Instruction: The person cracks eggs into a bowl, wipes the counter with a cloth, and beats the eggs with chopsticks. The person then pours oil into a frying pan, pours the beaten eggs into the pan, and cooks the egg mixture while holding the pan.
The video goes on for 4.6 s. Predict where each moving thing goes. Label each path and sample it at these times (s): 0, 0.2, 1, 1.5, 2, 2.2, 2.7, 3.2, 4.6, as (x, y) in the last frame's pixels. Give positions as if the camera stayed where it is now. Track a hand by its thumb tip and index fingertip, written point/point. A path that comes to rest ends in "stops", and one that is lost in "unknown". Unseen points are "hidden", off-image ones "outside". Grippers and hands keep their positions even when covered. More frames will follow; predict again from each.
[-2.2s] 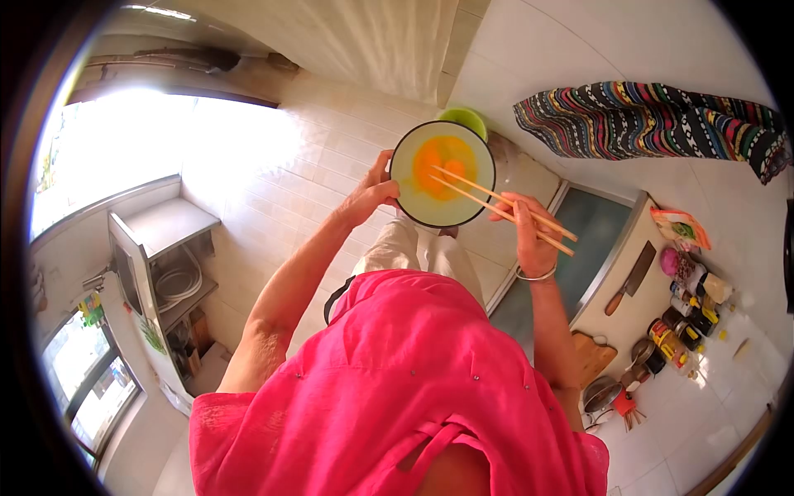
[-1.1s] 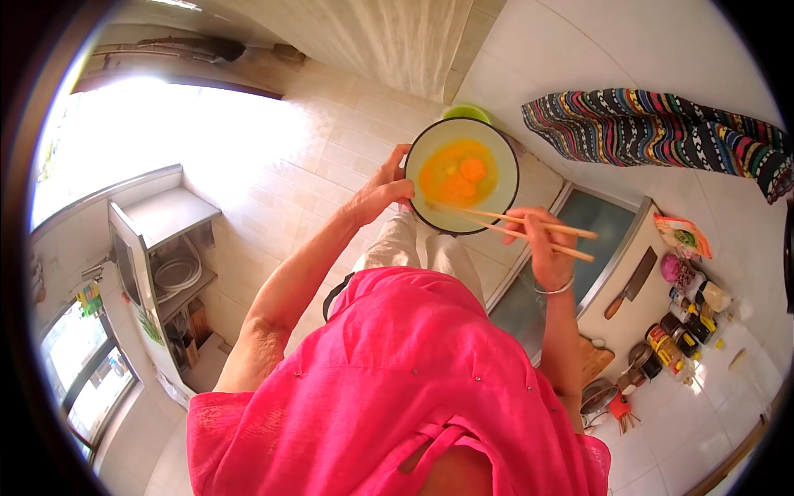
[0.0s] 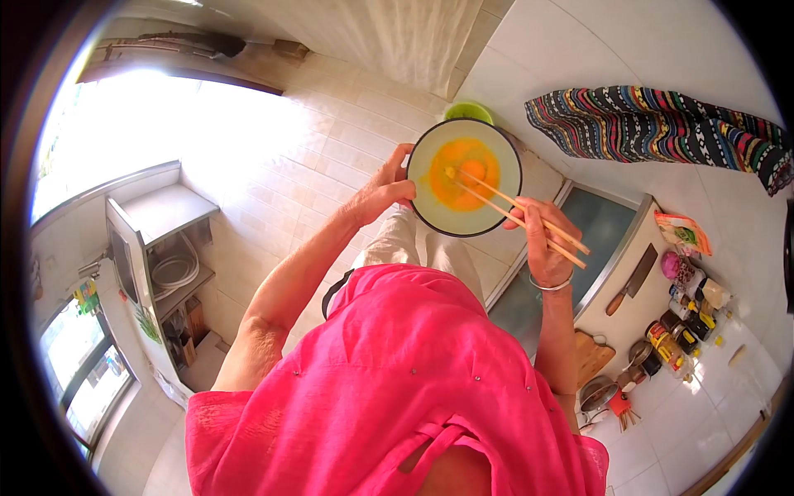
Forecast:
pale green bowl with dark rim: (464, 177) (463, 179) (464, 179) (466, 179) (480, 183) (488, 186) (509, 189) (523, 190) (576, 341)
pair of wooden chopsticks: (521, 216) (522, 214) (508, 205) (507, 209) (516, 214) (523, 215) (549, 197) (563, 206) (573, 391)
left hand: (414, 189)/(423, 152) (414, 190)/(422, 154) (416, 190)/(424, 156) (418, 188)/(426, 154) (433, 189)/(442, 156) (443, 188)/(453, 157) (468, 188)/(480, 160) (487, 181)/(496, 158) (564, 329)/(585, 301)
right hand: (531, 210)/(521, 200) (534, 207)/(522, 199) (529, 200)/(512, 194) (530, 205)/(514, 198) (539, 212)/(522, 203) (545, 214)/(529, 205) (581, 214)/(564, 200) (587, 215)/(572, 203) (588, 395)/(583, 383)

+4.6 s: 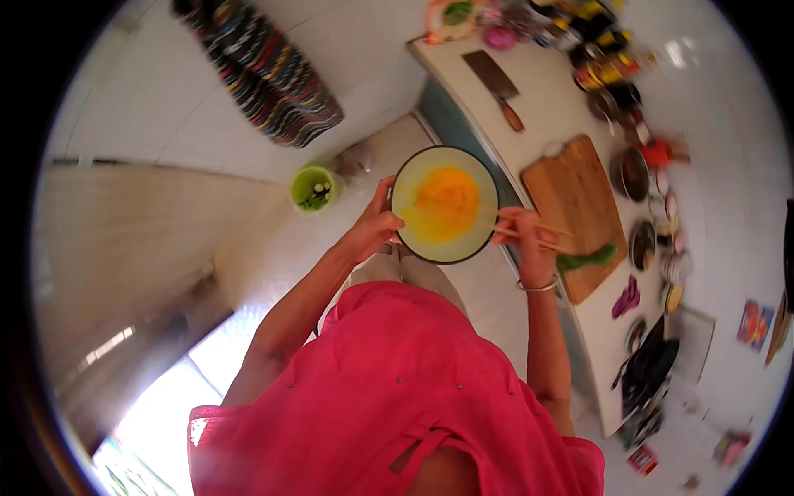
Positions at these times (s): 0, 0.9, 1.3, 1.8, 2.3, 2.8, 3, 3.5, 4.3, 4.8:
pale green bowl with dark rim: (444, 205) (608, 345) (624, 366) (627, 351) (617, 341) stops
pair of wooden chopsticks: (511, 232) (611, 384) (625, 398) (624, 371) (619, 359) stops
left hand: (399, 221)/(402, 179) (601, 343)/(607, 314) (624, 360)/(626, 344) (628, 342)/(630, 333) (618, 334)/(618, 323) (625, 323)/(628, 313) (642, 322)/(644, 313) (638, 325)/(640, 317) (641, 318)/(642, 310) (641, 317)/(641, 309)
right hand: (531, 212)/(514, 213) (624, 386)/(618, 379) (635, 398)/(631, 392) (632, 376)/(629, 370) (625, 364)/(624, 357) (611, 381)/(614, 377) (610, 387)/(614, 383) (635, 408)/(634, 405) (631, 388)/(630, 388) (628, 387)/(630, 385)

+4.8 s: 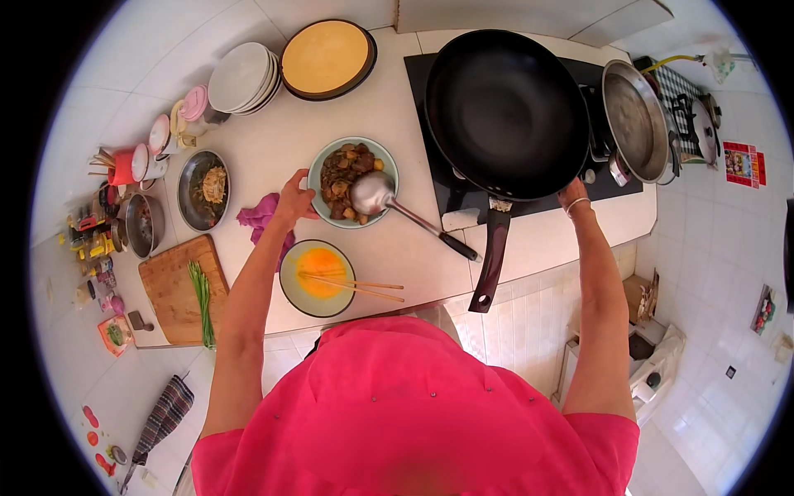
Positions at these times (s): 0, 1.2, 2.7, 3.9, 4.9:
left hand: (312, 193)/(312, 173) (290, 200)/(289, 186) (273, 227)/(273, 216) (165, 240)/(168, 238) (148, 255)/(143, 255)
right hand: (556, 182)/(558, 173) (563, 187)/(557, 173) (559, 186)/(554, 172) (604, 250)/(611, 238) (141, 192)/(142, 189)

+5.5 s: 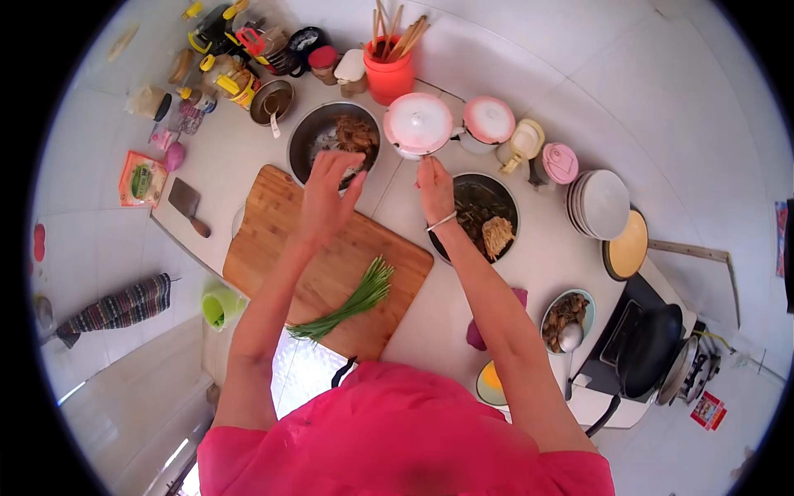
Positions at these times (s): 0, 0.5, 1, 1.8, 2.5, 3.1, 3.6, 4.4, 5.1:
white enamel oil mug: (417, 134) (552, 265) (645, 365) (675, 391) (688, 385) (695, 381) (698, 387) (696, 390) (674, 436)
pink and white enamel lid: (417, 122) (556, 269) (662, 385) (669, 375) (667, 372) (667, 368) (668, 369) (661, 372) (635, 351)
left hand: (363, 178)/(362, 158) (557, 281)/(568, 271) (660, 393)/(670, 394) (676, 378)/(681, 373) (673, 371)/(676, 366) (674, 366)/(676, 361) (674, 367)/(677, 363) (667, 370)/(671, 365) (637, 350)/(641, 339)
right hand: (425, 157)/(419, 175) (550, 301)/(540, 307) (637, 395)/(627, 393) (665, 412)/(658, 416) (678, 403)/(673, 407) (686, 399)/(679, 404) (687, 404)/(681, 410) (685, 410)/(676, 417) (675, 463)/(668, 462)

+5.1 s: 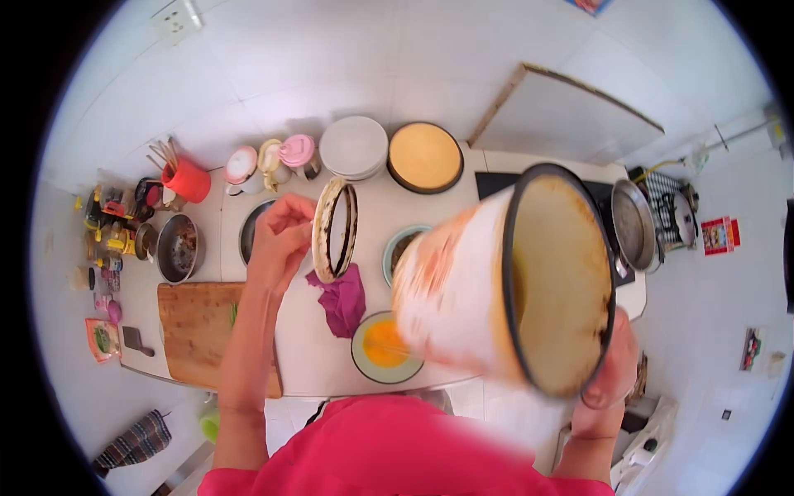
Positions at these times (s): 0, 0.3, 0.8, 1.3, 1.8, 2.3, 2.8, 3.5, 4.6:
white enamel oil mug: (509, 283) (307, 391) (203, 274) (201, 207) (214, 187) stops
pink and white enamel lid: (334, 229) (240, 257) (140, 272) (163, 205) (202, 179) stops
black frying pan: (553, 224) (553, 224) (553, 224) (553, 224) (553, 224) (553, 224) (553, 224) (555, 227) (573, 228)
left hand: (316, 227)/(310, 214) (226, 258)/(221, 246) (134, 278)/(130, 270) (159, 205)/(158, 203) (200, 177)/(198, 173) (207, 177)/(205, 172) (211, 199)/(207, 184) (316, 306)/(314, 294) (381, 332)/(381, 323)
right hand: (591, 326)/(570, 333) (449, 423)/(415, 417) (224, 282)/(244, 296) (206, 216)/(216, 227) (217, 197)/(218, 207) (225, 227)/(226, 215) (415, 275)/(417, 260) (543, 325)/(541, 333) (579, 340)/(581, 344)

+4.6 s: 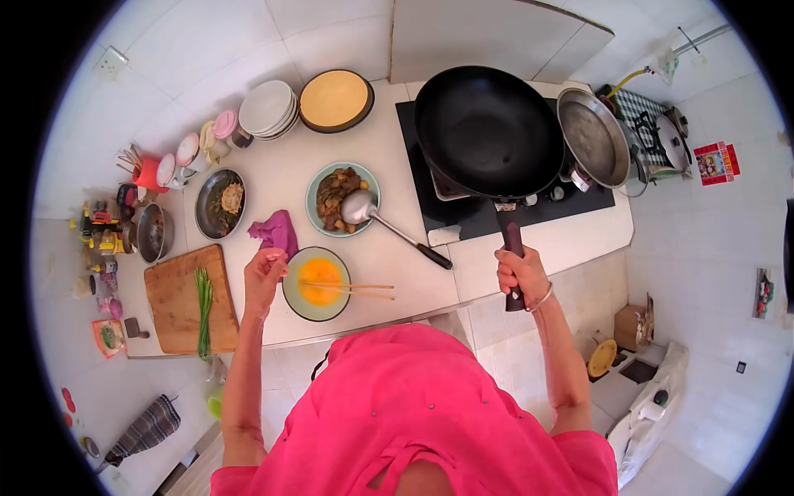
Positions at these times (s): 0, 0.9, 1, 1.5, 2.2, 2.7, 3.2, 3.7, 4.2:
black frying pan: (489, 131) (490, 125) (488, 123) (479, 101) (512, 95) (527, 111) (509, 116) (501, 118) (498, 125)
left hand: (282, 261)/(283, 253) (332, 258)/(333, 250) (334, 255)/(335, 247) (335, 251)/(336, 243) (317, 257)/(319, 249) (312, 260)/(315, 252) (314, 265)/(315, 259) (319, 255)/(321, 249) (330, 241)/(333, 236)
right hand: (500, 254)/(506, 260) (560, 228)/(567, 235) (554, 232)/(558, 239) (509, 252)/(514, 252) (524, 240)/(530, 233) (584, 247)/(586, 246) (603, 231)/(606, 227) (612, 203)/(620, 200) (608, 189)/(622, 188)

